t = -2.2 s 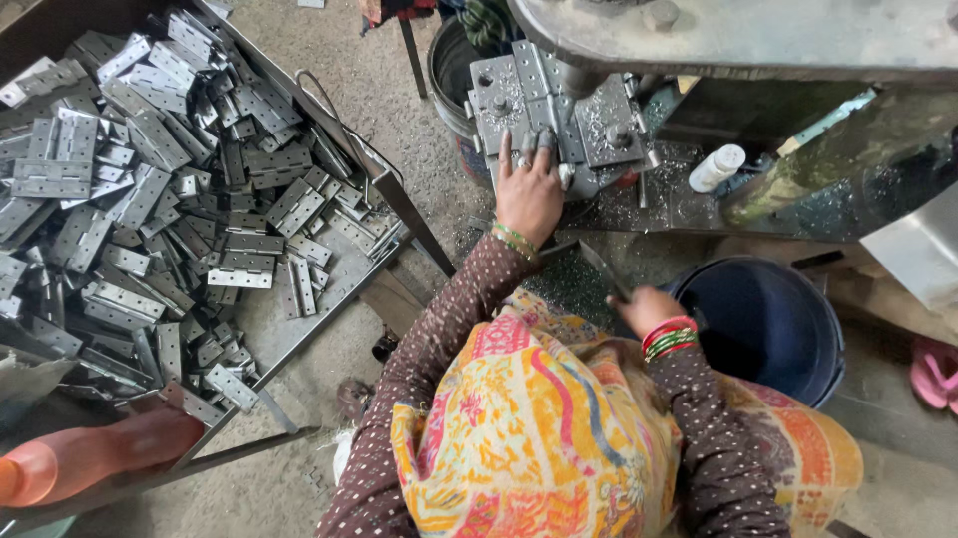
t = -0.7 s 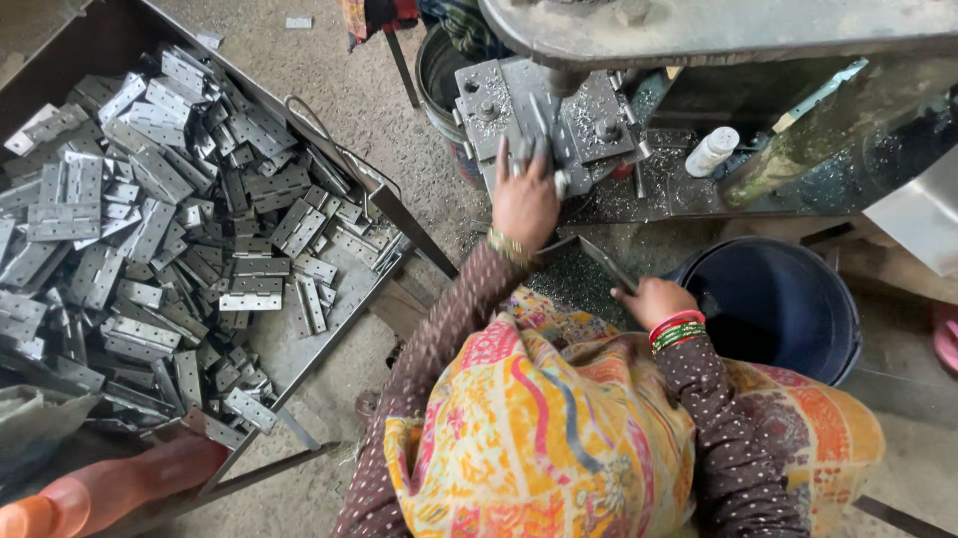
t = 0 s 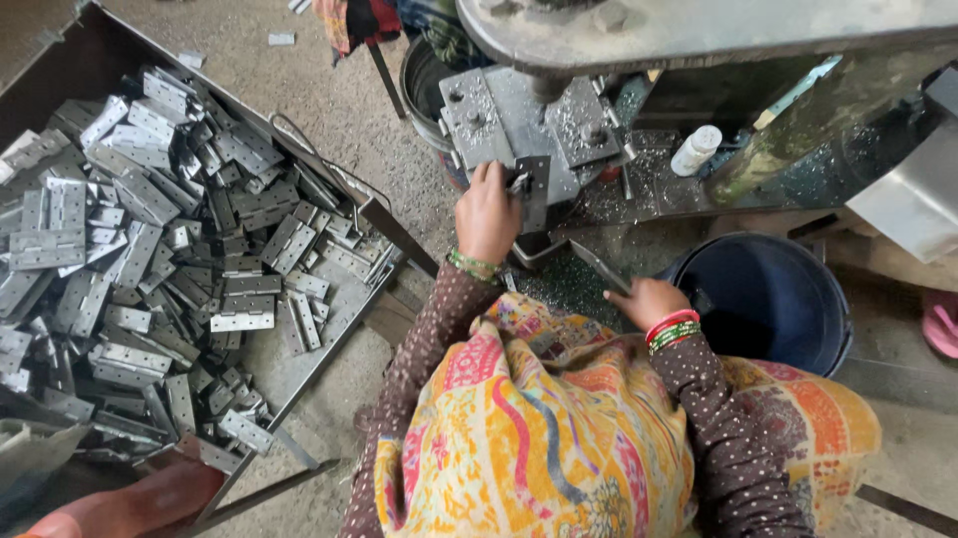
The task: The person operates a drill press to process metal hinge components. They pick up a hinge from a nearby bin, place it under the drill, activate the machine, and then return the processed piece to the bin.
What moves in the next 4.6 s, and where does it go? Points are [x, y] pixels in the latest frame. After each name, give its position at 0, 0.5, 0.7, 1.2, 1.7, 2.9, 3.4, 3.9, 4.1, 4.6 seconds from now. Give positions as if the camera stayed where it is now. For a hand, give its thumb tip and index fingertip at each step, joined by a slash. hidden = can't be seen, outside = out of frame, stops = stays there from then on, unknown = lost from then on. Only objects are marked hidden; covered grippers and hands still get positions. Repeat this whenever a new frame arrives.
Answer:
steel hinge: [525, 190] [516, 163] [522, 188] [524, 156] [520, 155] [515, 128] [514, 130] [508, 112] [516, 100] [514, 100]
left hand: [509, 193]/[500, 171] [521, 187]/[498, 156] [552, 226]/[516, 179] [538, 184]/[524, 157] [533, 194]/[522, 170] [528, 173]/[515, 150] [525, 183]/[516, 156] [515, 157]/[510, 129] [522, 167]/[517, 155] [525, 152]/[518, 138]
right hand: [606, 292]/[634, 295] [604, 290]/[634, 292] [601, 298]/[628, 294] [604, 297]/[627, 296] [601, 301]/[626, 302] [596, 286]/[619, 289] [589, 291]/[608, 291] [595, 289]/[622, 294] [593, 285]/[613, 285] [603, 294]/[630, 300]

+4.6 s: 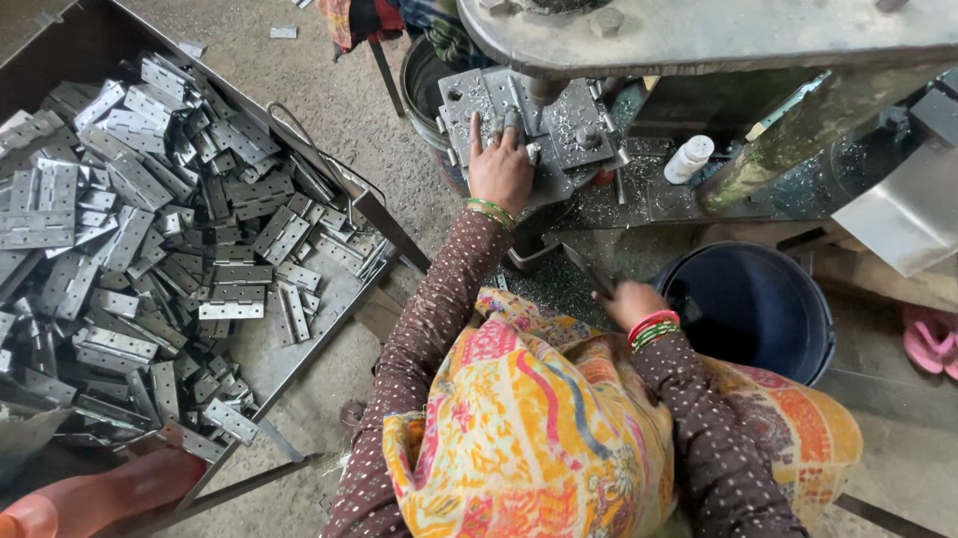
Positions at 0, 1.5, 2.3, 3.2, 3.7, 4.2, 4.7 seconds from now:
steel hinge: [290, 315] [278, 303] [487, 182] [509, 165] [509, 161] [512, 152] [498, 141]
left hand: [522, 153]/[515, 140] [307, 313]/[269, 304] [523, 207]/[505, 170] [538, 195]/[522, 189] [544, 182]/[517, 151] [541, 190]/[520, 156] [525, 173]/[513, 157]

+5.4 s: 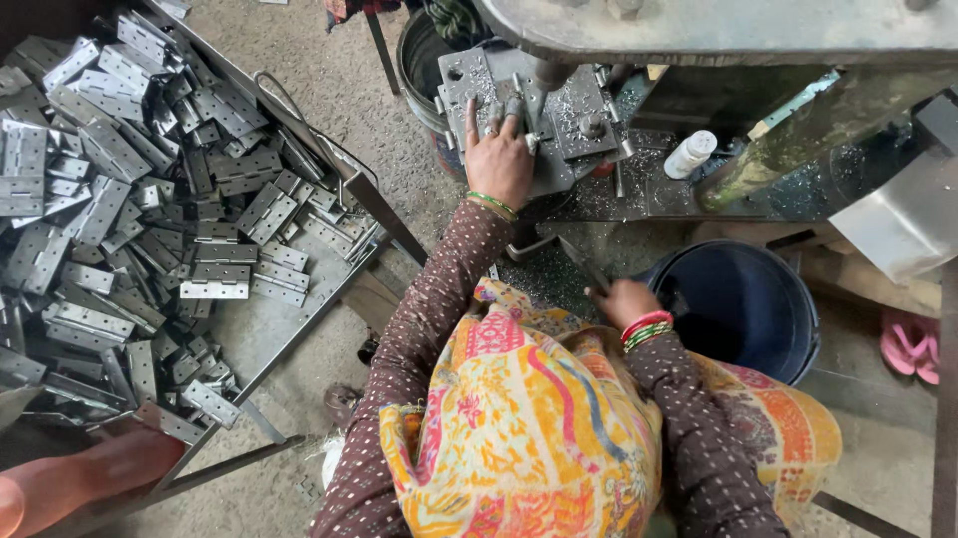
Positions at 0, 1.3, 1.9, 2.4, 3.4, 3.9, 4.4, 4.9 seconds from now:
steel hinge: [516, 99] [529, 131] [534, 149] [520, 163] [529, 144] [531, 108] [519, 108] [520, 95]
left hand: [522, 142]/[527, 139] [548, 182]/[536, 176] [545, 168]/[544, 156] [535, 210]/[521, 185] [542, 175]/[529, 168] [536, 163]/[532, 159] [526, 155]/[524, 143] [525, 155]/[524, 151]

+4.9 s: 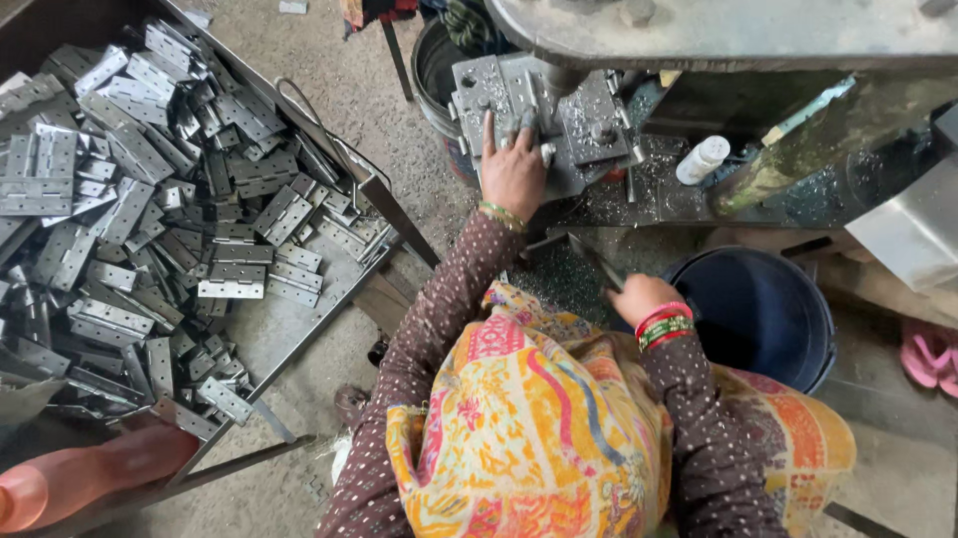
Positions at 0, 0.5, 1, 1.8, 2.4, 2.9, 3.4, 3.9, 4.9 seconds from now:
drill press lever handle: [597, 263] [606, 278] [626, 255] [632, 259] [625, 258] [616, 262] [605, 264] [602, 267] [592, 280]
steel hinge: [283, 214] [283, 214] [283, 214] [299, 208] [295, 216] [431, 219] [545, 160] [546, 150] [542, 149]
left hand: [534, 160]/[533, 157] [534, 174]/[535, 157] [303, 239]/[280, 218] [301, 223]/[293, 200] [285, 227]/[282, 210] [424, 225]/[407, 179] [564, 215]/[554, 170] [571, 180]/[550, 151] [550, 187]/[542, 163]
right hand: [607, 296]/[629, 299] [604, 293]/[625, 288] [626, 285]/[662, 293] [631, 289]/[666, 297] [625, 286]/[656, 289] [617, 288]/[647, 295] [613, 294]/[639, 298] [614, 297]/[637, 299] [600, 302]/[618, 306]

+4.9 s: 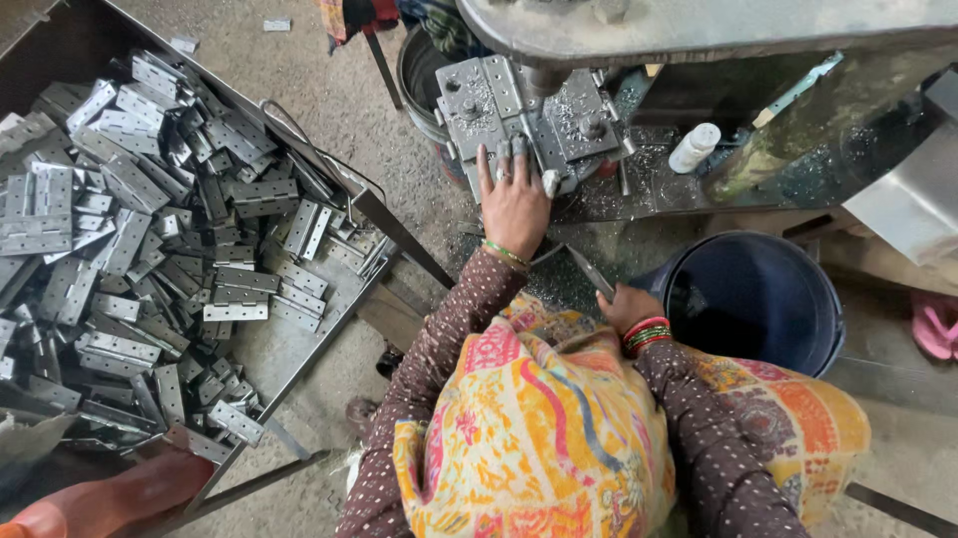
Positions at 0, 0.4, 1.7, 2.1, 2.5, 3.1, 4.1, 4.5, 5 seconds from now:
steel hinge: [528, 143] [525, 130] [517, 92] [524, 95] [551, 175] [522, 150] [533, 141] [532, 137] [535, 125]
left hand: [538, 182]/[529, 158] [534, 166]/[527, 145] [526, 148]/[525, 134] [532, 145]/[528, 130] [555, 218]/[552, 188] [533, 176]/[533, 150] [542, 180]/[534, 158] [543, 175]/[535, 155] [538, 177]/[533, 170]
right hand: [598, 294]/[618, 297] [604, 291]/[627, 296] [609, 290]/[632, 292] [603, 296]/[624, 303] [606, 284]/[638, 289] [606, 284]/[636, 290] [604, 292]/[630, 297] [601, 290]/[619, 288] [601, 293]/[621, 291]

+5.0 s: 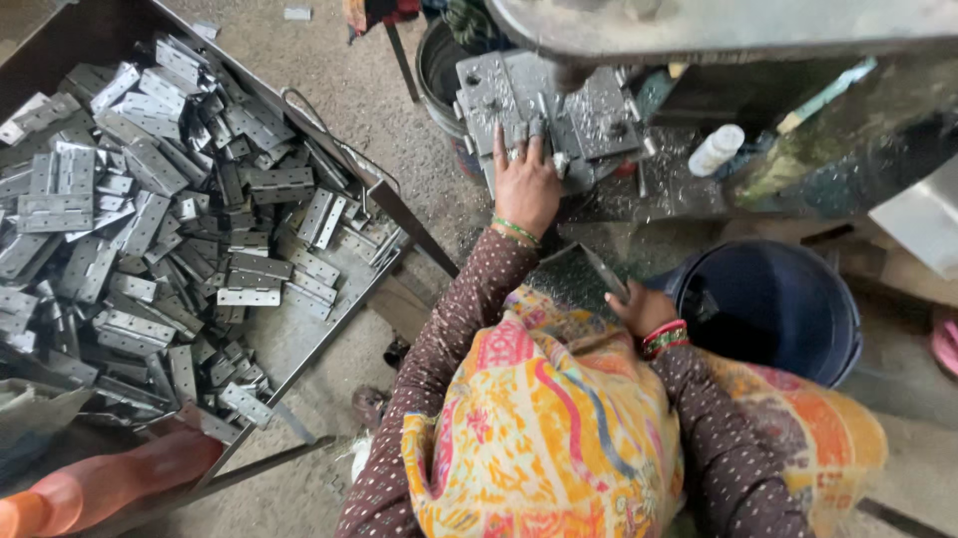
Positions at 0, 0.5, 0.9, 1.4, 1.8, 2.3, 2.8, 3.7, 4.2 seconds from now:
drill press lever handle: [605, 273] [605, 263] [600, 263] [602, 261] [620, 252] [626, 253] [627, 253] [618, 258] [611, 256]
steel hinge: [542, 124] [533, 105] [528, 100] [522, 72] [527, 84] stops
steel hinge: [316, 267] [316, 267] [316, 267] [316, 267] [316, 267] [305, 260] [312, 263] [405, 233] [540, 151]
left hand: [544, 176]/[539, 169] [539, 147]/[534, 131] [538, 155]/[534, 138] [536, 138]/[532, 118] [410, 235]/[389, 215] [335, 258]/[296, 260] [333, 271]/[322, 272] [365, 256]/[358, 228] [501, 195]/[478, 155]
right hand: [605, 294]/[625, 293] [608, 290]/[631, 291] [606, 288]/[631, 291] [603, 290]/[623, 288] [622, 285]/[655, 287] [628, 285]/[665, 299] [629, 284]/[666, 291] [619, 284]/[646, 288] [618, 283]/[647, 285]

